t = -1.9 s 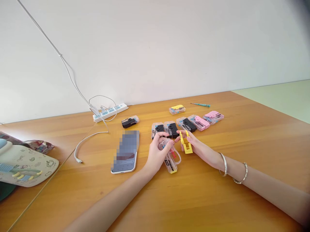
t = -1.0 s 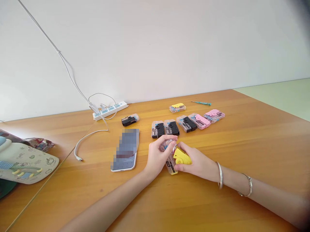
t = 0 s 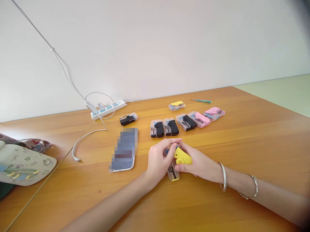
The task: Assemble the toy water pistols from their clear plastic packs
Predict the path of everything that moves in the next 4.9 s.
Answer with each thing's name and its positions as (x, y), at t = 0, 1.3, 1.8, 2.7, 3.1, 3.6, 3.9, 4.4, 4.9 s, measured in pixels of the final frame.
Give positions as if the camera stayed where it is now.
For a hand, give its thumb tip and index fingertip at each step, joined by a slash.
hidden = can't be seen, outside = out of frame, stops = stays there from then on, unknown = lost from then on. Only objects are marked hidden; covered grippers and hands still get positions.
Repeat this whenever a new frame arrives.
clear water pistol body: (172, 169) (174, 163) (182, 149) (179, 145) (175, 141) (174, 112) (160, 109) (162, 113) (163, 112)
yellow water pistol grip: (183, 157) (184, 150) (190, 145) (188, 144) (182, 140) (180, 107) (163, 105) (166, 111) (167, 111)
left hand: (174, 145)/(181, 141) (172, 142)/(178, 136) (183, 155)/(180, 132) (182, 151)/(177, 129) (177, 144)/(171, 127) (178, 150)/(185, 147) (177, 152)/(188, 154) (177, 153)/(189, 155) (176, 153)/(185, 153)
right hand: (174, 168)/(168, 145) (175, 154)/(172, 147) (181, 138)/(179, 140) (183, 135)/(178, 135) (180, 142)/(177, 136) (182, 110)/(182, 106) (161, 109)/(162, 104) (167, 106)/(165, 106) (179, 109)/(175, 103)

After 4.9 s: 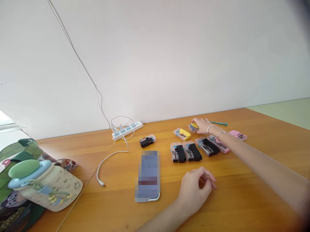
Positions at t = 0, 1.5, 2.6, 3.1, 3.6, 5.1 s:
clear water pistol body: (193, 128) (220, 194) (220, 196) (220, 186) (228, 203) (229, 213)
yellow water pistol grip: (195, 125) (220, 174) (214, 173) (211, 165) (211, 159) (202, 160)
left hand: (206, 182)/(216, 183) (206, 169)/(207, 162) (205, 168)/(207, 169) (205, 167)/(203, 164) (217, 181)/(218, 178) (202, 168)/(207, 169)
right hand: (197, 131)/(192, 125) (217, 176)/(205, 172) (213, 169)/(206, 165) (210, 164)/(209, 162) (212, 160)/(209, 156) (211, 167)/(207, 162)

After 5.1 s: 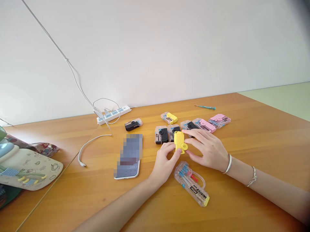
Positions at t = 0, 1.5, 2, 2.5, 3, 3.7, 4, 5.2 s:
yellow water pistol grip: (180, 142) (184, 145) (184, 154) (183, 157) (181, 163) (180, 156) (180, 155) (182, 158)
left hand: (180, 148)/(185, 150) (180, 153)/(185, 152) (177, 148)/(186, 149) (179, 149)/(183, 153) (180, 152)/(176, 162) (178, 147)/(180, 154) (178, 147)/(181, 154) (179, 148)/(181, 158)
right hand: (188, 148)/(185, 143) (191, 146)/(187, 148) (189, 147)/(182, 144) (187, 150)/(182, 148) (188, 156)/(188, 158) (190, 143)/(186, 145) (187, 149)/(188, 151) (184, 148)/(187, 149)

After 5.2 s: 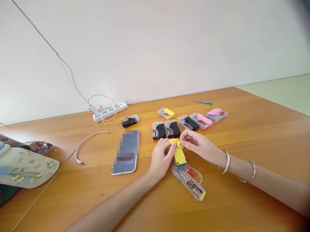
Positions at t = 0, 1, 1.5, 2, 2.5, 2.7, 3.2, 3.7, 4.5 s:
yellow water pistol grip: (178, 152) (178, 152) (178, 142) (176, 133) (173, 134) (174, 134) stops
left hand: (175, 143)/(178, 152) (178, 147)/(179, 153) (179, 145)/(180, 146) (181, 147)/(181, 134) (170, 138)/(175, 139) (170, 138)/(174, 141) (172, 139)/(176, 144) (171, 139)/(175, 145) (175, 142)/(177, 138)
right hand: (180, 142)/(183, 143) (179, 144)/(185, 151) (182, 141)/(181, 142) (186, 138)/(181, 139) (185, 140)/(180, 141) (185, 140)/(179, 144) (181, 145)/(177, 145) (181, 146)/(175, 147) (180, 142)/(182, 142)

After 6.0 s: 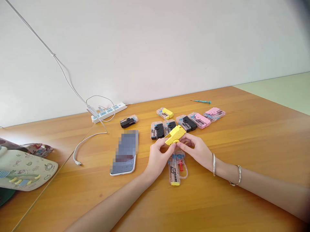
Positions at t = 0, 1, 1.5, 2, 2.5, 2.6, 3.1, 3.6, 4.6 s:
clear water pistol body: (176, 168) (176, 168) (177, 169) (171, 157) (164, 153) (164, 153) (165, 153) (169, 157) (170, 165)
yellow water pistol grip: (175, 135) (178, 137) (185, 129) (184, 127) (175, 146) (174, 146) (175, 147) (178, 147) (180, 153)
left hand: (175, 144)/(177, 140) (177, 146)/(180, 142) (181, 156)/(183, 153) (177, 146)/(167, 133) (160, 134)/(157, 132) (159, 134)/(157, 131) (160, 135)/(158, 129) (165, 138)/(170, 135) (168, 141)/(175, 139)
right hand: (177, 143)/(176, 144) (181, 136)/(181, 135) (188, 127)/(189, 128) (184, 132)/(185, 124) (174, 155)/(173, 145) (174, 155)/(173, 146) (174, 156)/(176, 152) (176, 154)/(175, 151) (178, 162)/(174, 157)

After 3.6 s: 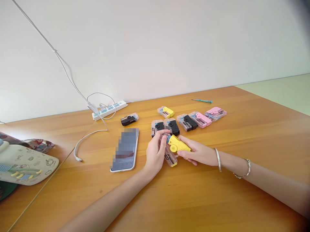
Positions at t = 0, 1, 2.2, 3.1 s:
clear water pistol body: (170, 155) (170, 162) (168, 151) (169, 150)
yellow water pistol grip: (178, 145) (180, 152) (180, 143) (177, 150)
left hand: (166, 136)/(170, 133) (168, 139)/(175, 137) (166, 136)/(167, 129) (165, 138)/(167, 133)
right hand: (176, 152)/(176, 149) (178, 160)/(174, 155) (177, 143)/(176, 147) (174, 155)/(171, 151)

